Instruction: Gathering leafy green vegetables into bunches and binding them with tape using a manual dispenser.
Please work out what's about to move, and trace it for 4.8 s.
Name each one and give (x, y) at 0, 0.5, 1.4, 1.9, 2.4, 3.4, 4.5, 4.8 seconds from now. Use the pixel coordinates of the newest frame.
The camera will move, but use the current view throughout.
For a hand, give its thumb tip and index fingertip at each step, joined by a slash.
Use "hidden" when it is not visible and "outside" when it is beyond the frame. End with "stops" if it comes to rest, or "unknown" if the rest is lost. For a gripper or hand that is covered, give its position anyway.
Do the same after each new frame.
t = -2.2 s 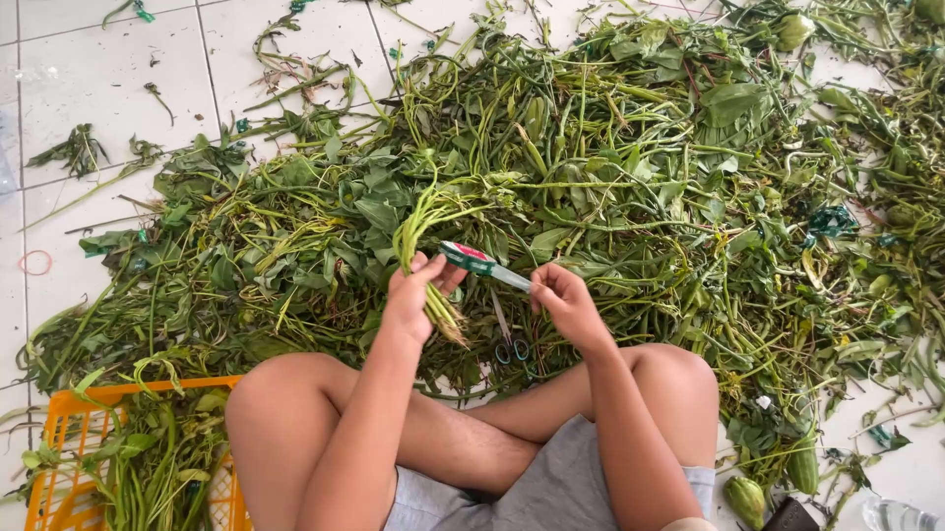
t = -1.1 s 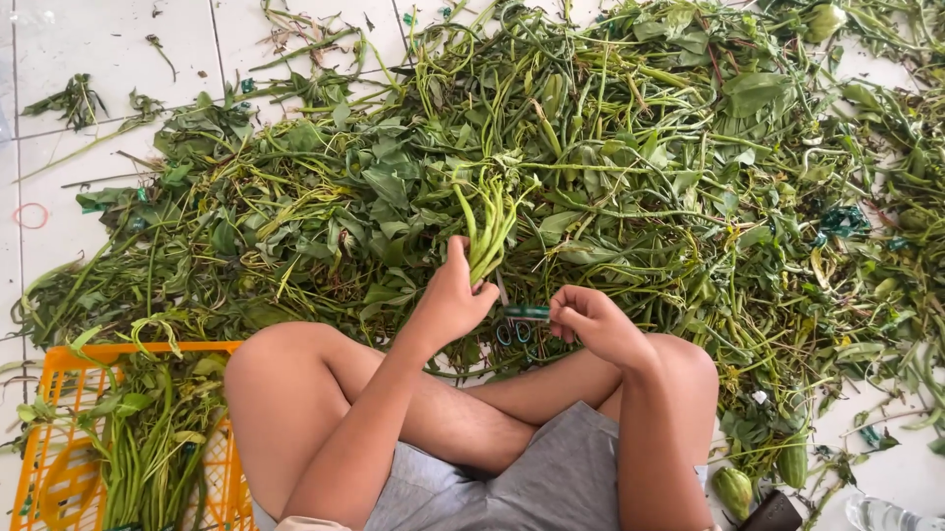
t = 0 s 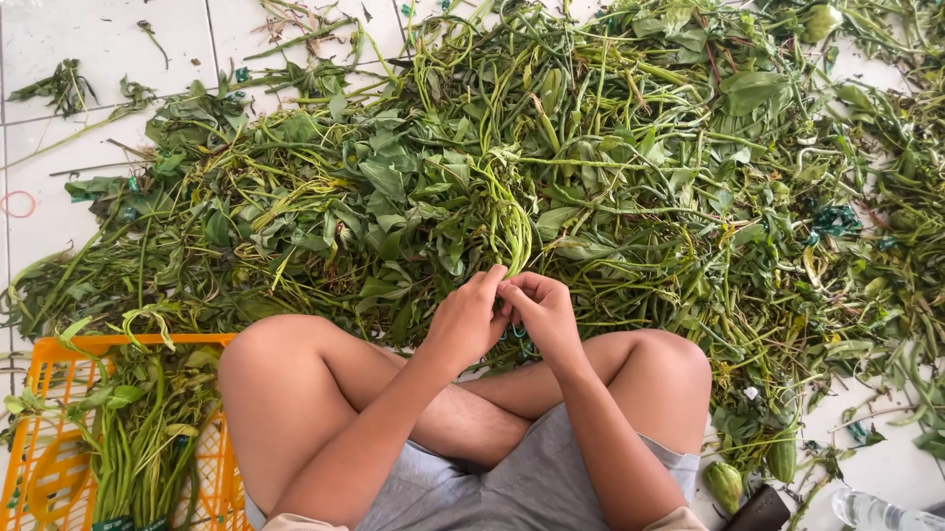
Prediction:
bunch of leafy green stems: (514, 251) (508, 248) (511, 238) (516, 247) (516, 246) (499, 228) (497, 232) (499, 261)
roll of green tape: hidden hidden (512, 318) (515, 326) (517, 328) (464, 265) (480, 252) (506, 274)
left hand: (503, 307)/(500, 300) (496, 312)/(489, 273) (493, 301)/(482, 263) (496, 305)/(489, 282) (499, 307)/(492, 281) (482, 293)/(475, 290) (465, 276)/(457, 272) (478, 284)/(474, 272)
right hand: (501, 288)/(497, 295) (491, 287)/(490, 285) (490, 277)/(495, 279) (487, 296)/(481, 308) (479, 296)/(482, 313) (479, 279)/(474, 253) (485, 277)/(499, 264) (533, 266)/(525, 258)

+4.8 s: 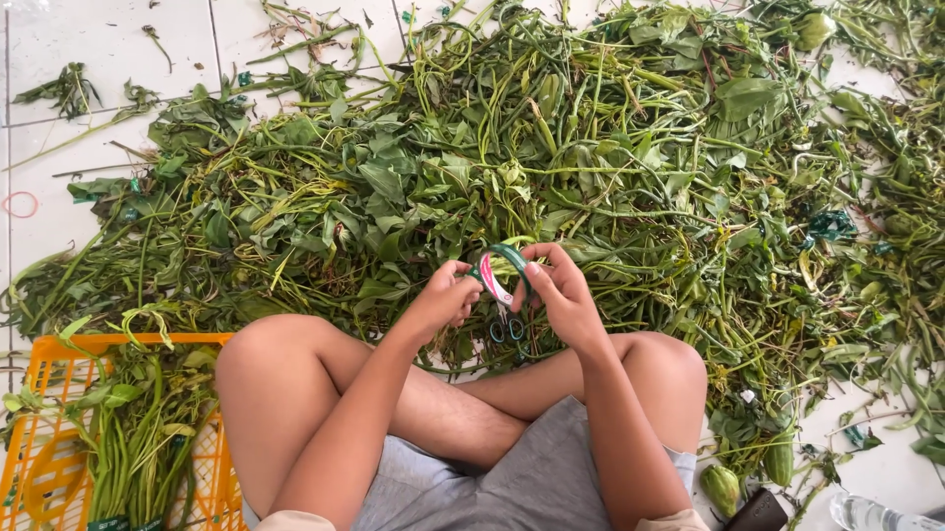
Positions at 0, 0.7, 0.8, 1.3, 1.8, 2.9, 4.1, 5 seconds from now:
bunch of leafy green stems: (499, 263) (495, 242) (492, 240) (484, 227) (470, 221) stops
roll of green tape: (505, 274) (492, 289) (494, 286) (496, 275) (475, 266) (481, 258) (490, 254) (487, 253)
small scissors: (505, 320) (505, 320) (505, 320) (505, 320) (505, 320) (537, 306) (484, 303) (481, 301)
left hand: (478, 285)/(474, 273) (489, 257)/(473, 274) (490, 255)/(472, 272) (500, 255)/(474, 261) (476, 254)/(457, 260) (473, 258)/(454, 251) (452, 246)/(451, 245) (455, 248)/(451, 248)
right hand: (533, 266)/(524, 258) (509, 294)/(515, 327) (511, 291)/(516, 323) (519, 258)/(519, 291) (519, 284)/(521, 284) (543, 319)/(558, 318) (495, 293)/(480, 328) (491, 293)/(481, 324)

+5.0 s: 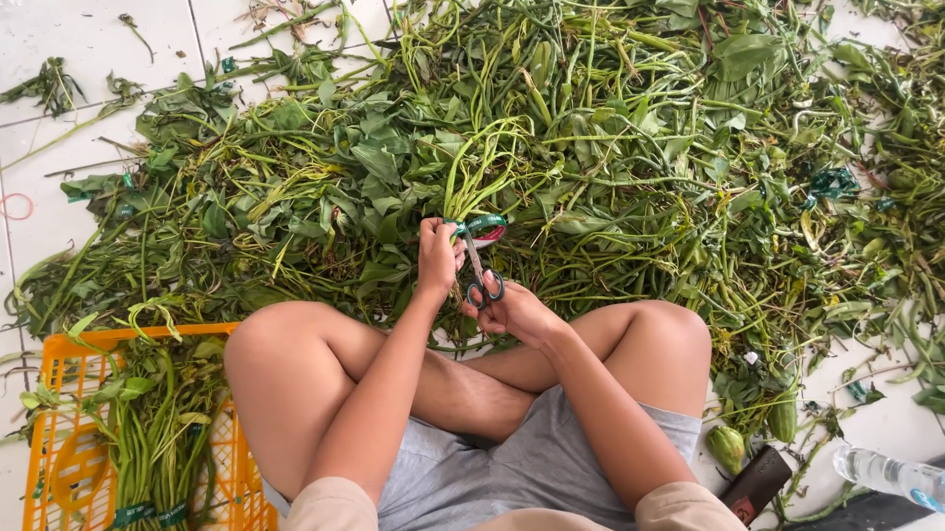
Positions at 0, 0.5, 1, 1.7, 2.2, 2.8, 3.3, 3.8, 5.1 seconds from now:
bunch of leafy green stems: (467, 192) (460, 188) (444, 185) (322, 309) outside (169, 427) stops
small scissors: (480, 276) (504, 274) (508, 293) stops
left hand: (451, 224)/(448, 224) (451, 218)/(436, 222) (433, 222)/(416, 213) (274, 375)/(266, 340) outside (146, 445)/(134, 438) (405, 249)/(403, 239) (518, 273)/(497, 262) (394, 184)/(405, 160)
right hand: (489, 267)/(480, 298) (502, 279)/(504, 305) (508, 289)/(509, 289) (361, 360)/(334, 306) (116, 460)/(51, 433) (379, 294)/(359, 288) (555, 247)/(557, 239) (538, 229)/(546, 217) (571, 213)/(587, 188)

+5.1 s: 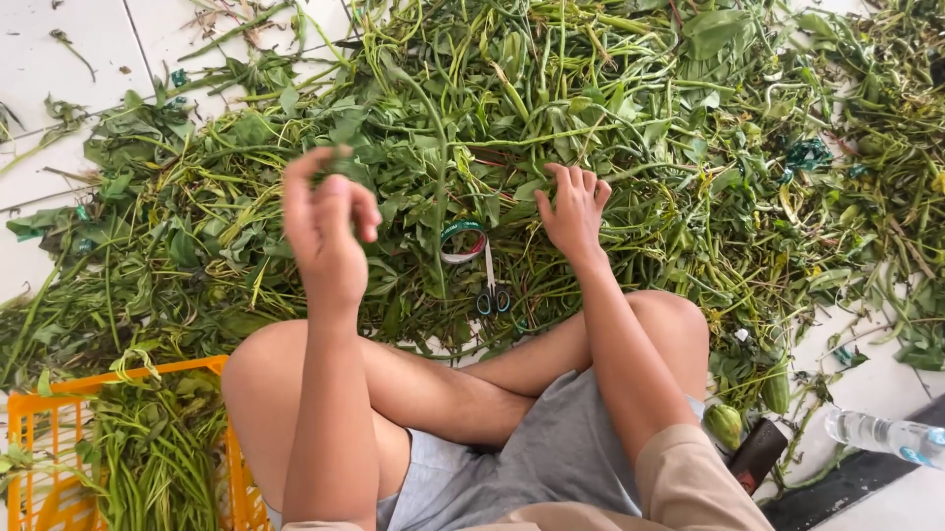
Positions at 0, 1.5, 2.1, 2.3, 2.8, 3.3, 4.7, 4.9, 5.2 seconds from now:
bunch of long green beans: hidden (570, 113) (470, 247) (464, 227) (406, 207) (384, 220) (432, 238) (423, 227) (411, 219)
left hand: (340, 178)/(350, 152) (428, 201)/(413, 188) (469, 252)/(465, 227) (464, 237)/(464, 250) (390, 205)/(409, 209) (377, 205)/(391, 198) (444, 242)/(453, 244) (429, 228)/(451, 231) (416, 221)/(439, 219)
right hand: (536, 194)/(549, 168) (601, 136)/(565, 144) (512, 255)/(501, 279) (524, 184)/(510, 184) (517, 203)/(526, 206) (528, 191)/(534, 198) (539, 242)/(557, 216) (559, 216)/(578, 209) (593, 186)/(585, 168)

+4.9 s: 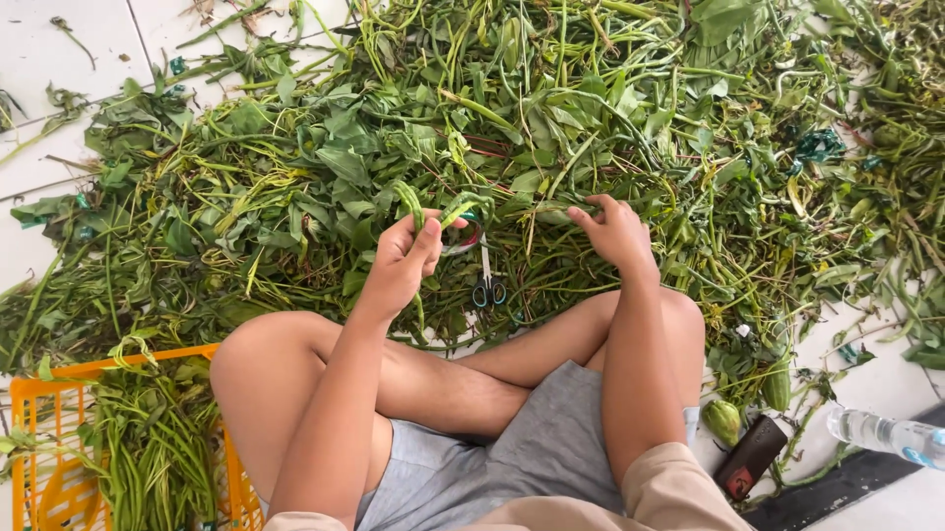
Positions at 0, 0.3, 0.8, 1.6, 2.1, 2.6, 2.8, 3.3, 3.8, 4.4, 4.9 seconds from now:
bunch of long green beans: (428, 221) (416, 212) (446, 228) (399, 230) (442, 273) (455, 278) (436, 246) (463, 202) (477, 189) (473, 212) (471, 215)
left hand: (434, 222)/(456, 225) (421, 214)/(444, 213) (429, 209)/(465, 241) (385, 240)/(401, 276) (433, 285)/(430, 317) (458, 306)/(428, 323) (433, 258)/(422, 277) (453, 233)/(436, 251) (488, 249)/(462, 220) (526, 285)/(493, 203) (486, 249)/(487, 250)
right hand: (567, 211)/(587, 205) (602, 181)/(594, 162) (452, 289)/(428, 287) (475, 263)/(478, 216) (451, 261)/(437, 238) (463, 258)/(440, 266) (470, 251)/(463, 263) (513, 217)/(513, 231) (527, 198)/(513, 216) (514, 214)/(484, 218) (495, 212)/(481, 212)

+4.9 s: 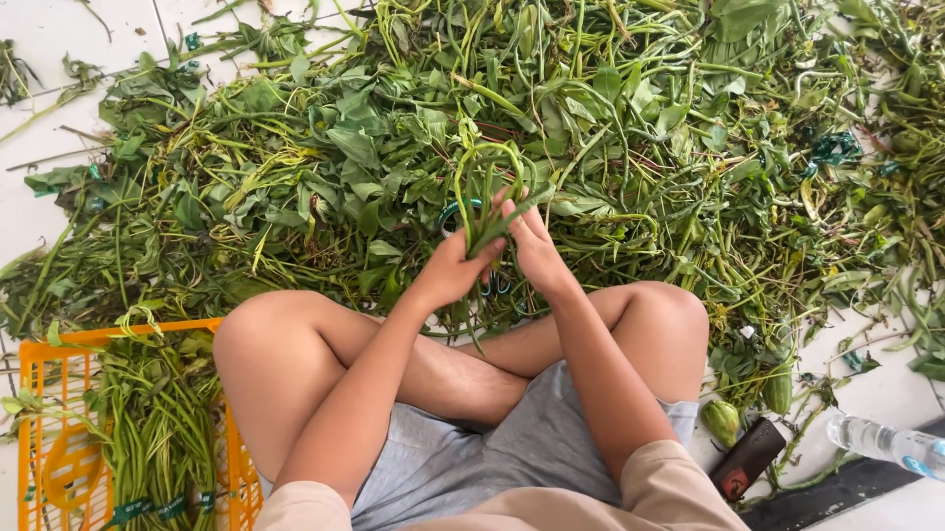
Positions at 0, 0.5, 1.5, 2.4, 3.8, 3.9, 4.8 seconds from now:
roll of green tape: (462, 217) (464, 218) (479, 198) (476, 218) (461, 218) stops
bunch of long green beans: (487, 207) (373, 175) (435, 180) (463, 186) (424, 173) (409, 173) (408, 176)
left hand: (500, 241)/(501, 242) (400, 167)/(411, 198) (468, 223)/(437, 235) (478, 238)/(458, 240) (463, 201)/(439, 227) (469, 200)/(436, 222) (476, 205)/(438, 225)
right hand: (511, 205)/(497, 204) (475, 217)/(480, 198) (516, 197)/(505, 182) (488, 214)/(496, 213) (482, 220)/(476, 227) (478, 224)/(471, 231) (479, 234)/(471, 242)

